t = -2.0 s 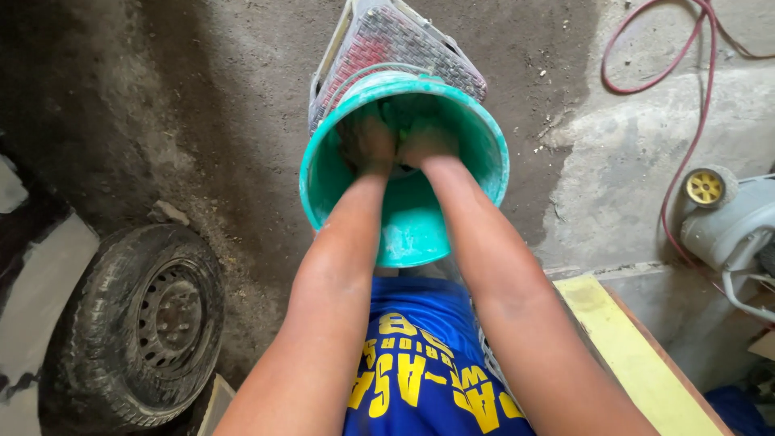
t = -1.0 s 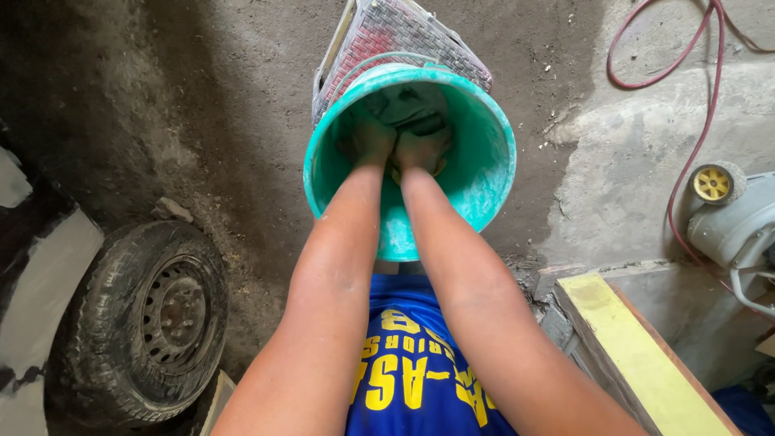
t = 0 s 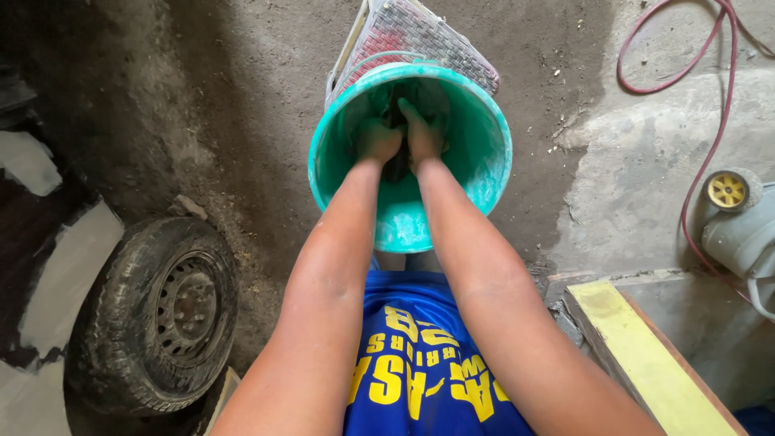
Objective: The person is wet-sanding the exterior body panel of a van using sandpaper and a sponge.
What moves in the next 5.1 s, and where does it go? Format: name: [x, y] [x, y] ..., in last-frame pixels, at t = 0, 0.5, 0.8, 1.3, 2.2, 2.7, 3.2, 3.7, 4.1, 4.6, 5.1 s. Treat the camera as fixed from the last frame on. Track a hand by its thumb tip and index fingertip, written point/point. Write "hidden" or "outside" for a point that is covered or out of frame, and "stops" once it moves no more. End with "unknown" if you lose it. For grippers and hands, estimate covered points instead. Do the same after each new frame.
dark sandpaper sheet with yellow backing: [400, 111] [405, 123] [404, 131] [410, 130] [407, 130] [424, 131] [368, 111] [368, 132] [366, 133] [364, 123] [403, 108]
yellow and gray sponge rag: [421, 160] [421, 160] [421, 160] [421, 160] [421, 160] [421, 160] [421, 160] [409, 145] [399, 133] [394, 136] [416, 114]
left hand: [402, 127]/[392, 131] [397, 113]/[393, 105] [395, 117]/[392, 109] [371, 111]/[388, 108] [395, 114]/[394, 110] [410, 146]/[418, 134] [366, 127]/[360, 121] [367, 143]/[359, 130] [367, 143]/[358, 131] [369, 135]/[364, 130] [408, 118]/[410, 111]
right hand: [402, 105]/[417, 102] [446, 97]/[433, 96] [413, 124]/[407, 115] [415, 127]/[411, 114] [415, 129]/[420, 117] [436, 112]/[429, 107] [418, 131]/[418, 120] [398, 165]/[406, 135] [393, 144]/[409, 115] [401, 144]/[409, 125] [421, 94]/[420, 82]

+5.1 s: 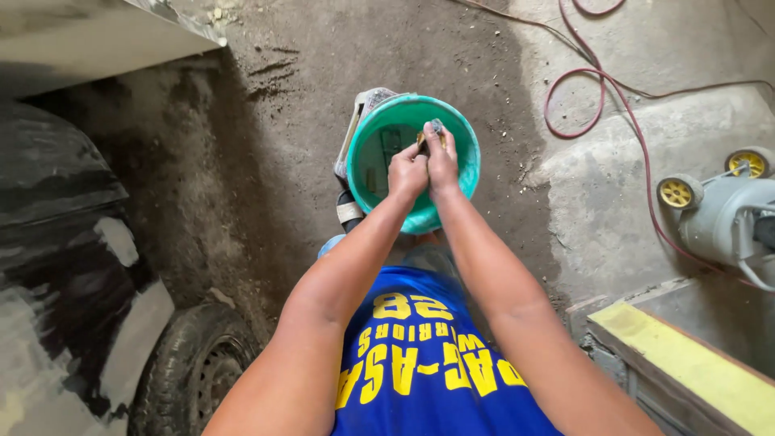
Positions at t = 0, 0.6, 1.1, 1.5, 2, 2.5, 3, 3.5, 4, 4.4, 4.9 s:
dark sandpaper sheet with yellow backing: [419, 143] [444, 133] [421, 132] [416, 138] [403, 131] [419, 150] outside outside outside outside outside
yellow and gray sponge rag: [435, 131] [467, 158] [476, 161] [485, 172] [496, 167] [435, 169] outside outside outside outside outside
left hand: [424, 151]/[425, 145] [437, 145]/[439, 132] [422, 140]/[425, 133] [418, 142]/[421, 134] [405, 143]/[404, 141] [421, 159]/[414, 148] outside outside outside outside outside
right hand: [433, 129]/[431, 121] [466, 119]/[461, 124] [479, 109]/[459, 108] [488, 113]/[454, 116] [500, 113]/[482, 119] [414, 114]/[405, 130] outside outside outside outside outside

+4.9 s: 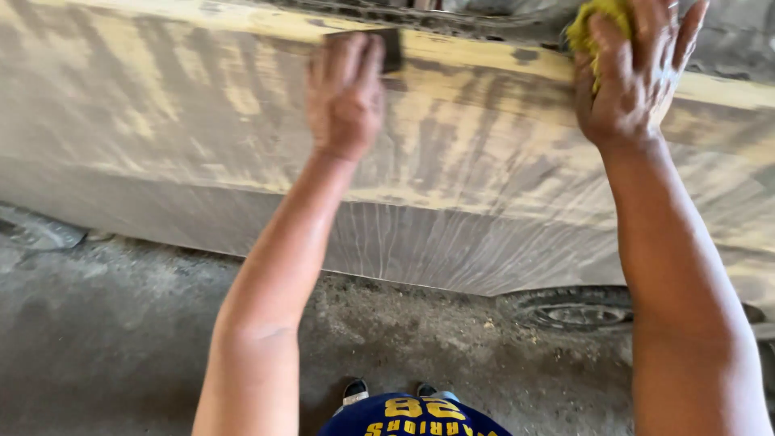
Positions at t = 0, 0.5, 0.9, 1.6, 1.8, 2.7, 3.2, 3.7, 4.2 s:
dark sandpaper sheet with yellow backing: [367, 51] [424, 48] [450, 62] [506, 74] [473, 61] [491, 96] [542, 86] [617, 91] [629, 85]
yellow and gray sponge rag: [602, 30] [710, 20] [727, 12] [747, 8] [733, 13] [712, 29] [740, 23] [726, 34] [757, 30]
left hand: [378, 69]/[378, 40] [449, 67]/[449, 40] [485, 71]/[475, 46] [507, 84]/[503, 58] [507, 86]/[507, 55] [507, 108]/[530, 82] [549, 108]/[575, 80] [617, 105]/[621, 84] [594, 101]/[632, 79]
right hand: [581, 57]/[596, 22] [691, 31]/outside [707, 18]/outside [720, 21]/outside [705, 16]/outside [692, 20]/outside [709, 14]/outside [699, 15]/outside [722, 11]/outside

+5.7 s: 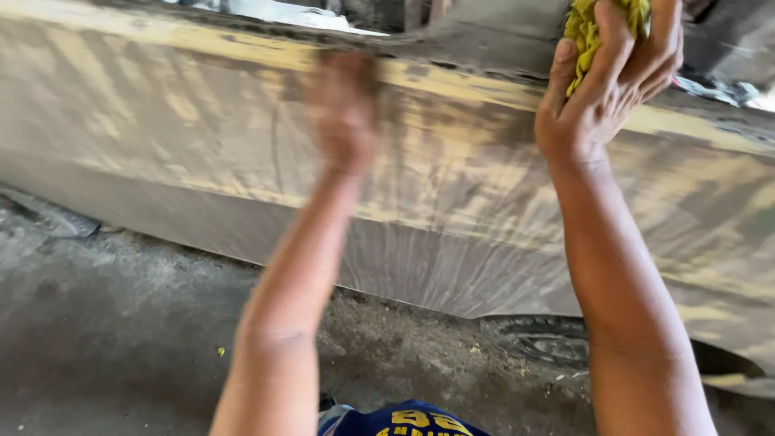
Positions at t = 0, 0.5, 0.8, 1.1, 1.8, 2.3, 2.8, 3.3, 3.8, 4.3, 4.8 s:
dark sandpaper sheet with yellow backing: [349, 70] [252, 60] [122, 41] [250, 61] [74, 30] [260, 58] [384, 151] [476, 184] [516, 190] [488, 132] [326, 96]
yellow and gray sponge rag: [599, 30] [370, 51] [338, 43] [323, 39] [234, 45] [367, 114] [427, 199] [456, 244] [268, 130] [367, 93] [185, 48]
left hand: [403, 109]/[413, 85] [279, 77]/[274, 46] [184, 53]/[163, 26] [253, 77]/[248, 52] [110, 40]/[95, 15] [284, 81]/[276, 56] [370, 151]/[377, 135] [446, 217]/[447, 184] [286, 137]/[257, 104] [385, 139]/[388, 112] [212, 73]/[204, 63]
right hand: [566, 40]/[597, 10] [361, 57]/[359, 41] [321, 36]/[335, 23] [311, 34]/[319, 23] [231, 49]/[214, 39] [364, 118]/[359, 110] [415, 192]/[431, 184] [461, 212]/[467, 209] [511, 220]/[520, 232] [491, 151]/[489, 132] [339, 113]/[324, 88]

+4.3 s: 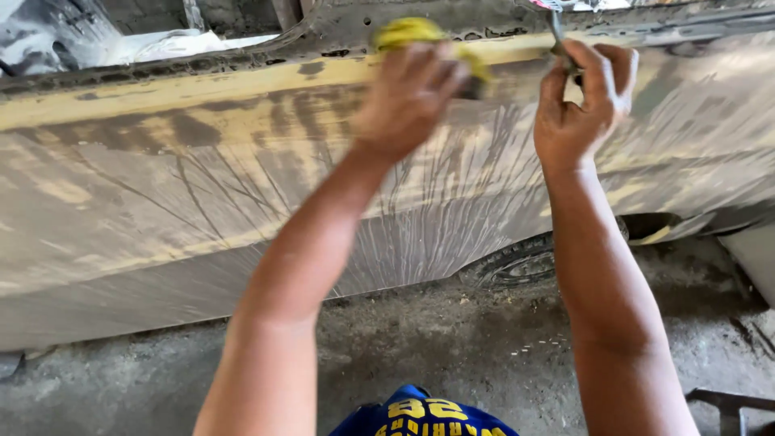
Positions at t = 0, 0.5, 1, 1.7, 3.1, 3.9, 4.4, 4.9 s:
dark sandpaper sheet with yellow backing: [561, 42] [387, 66] [431, 71] [583, 68] [418, 84] [434, 81] [595, 54] outside
yellow and gray sponge rag: [426, 51] [243, 58] [280, 29] [263, 56] [272, 53] [296, 47] [453, 65] [667, 36]
left hand: [450, 88]/[453, 60] [277, 75]/[262, 68] [320, 37]/[303, 18] [295, 40]/[253, 3] [306, 38]/[258, 0] [327, 40]/outside [500, 81]/[498, 46] [708, 40]/[718, 27]
right hand: [562, 60]/[568, 40] [400, 79]/[387, 58] [459, 71]/[443, 46] [563, 76]/[561, 52] [419, 92]/[404, 63] [449, 104]/[432, 76] [598, 84]/[602, 44] outside

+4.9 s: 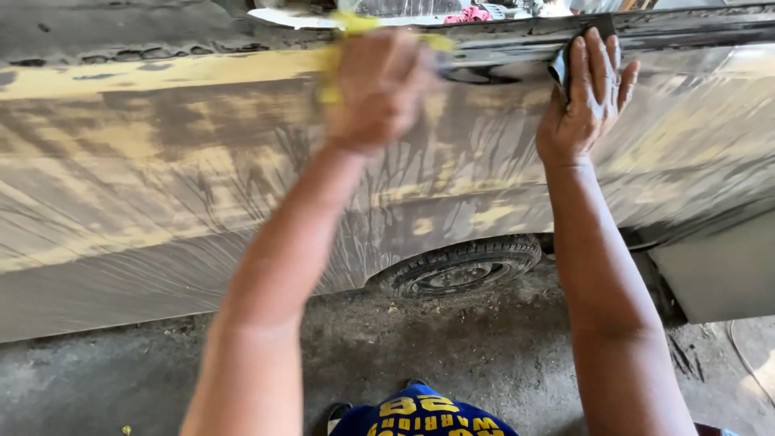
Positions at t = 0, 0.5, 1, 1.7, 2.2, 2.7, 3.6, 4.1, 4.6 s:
dark sandpaper sheet with yellow backing: [581, 55] [534, 77] [307, 86] [342, 75] [323, 63] [283, 78] [271, 78] [274, 72] [244, 72]
yellow and gray sponge rag: [378, 51] [307, 13] [189, 27] outside outside outside outside outside outside
left hand: [422, 59]/[422, 47] [335, 20]/outside [165, 8]/outside outside outside outside outside outside outside
right hand: [565, 76]/[576, 36] [530, 81]/[506, 64] [322, 112]/[301, 69] [336, 88]/[315, 60] [304, 76]/[296, 49] [276, 86]/[258, 58] [265, 91]/[242, 64] [256, 84]/[242, 56] [231, 76]/[219, 56]

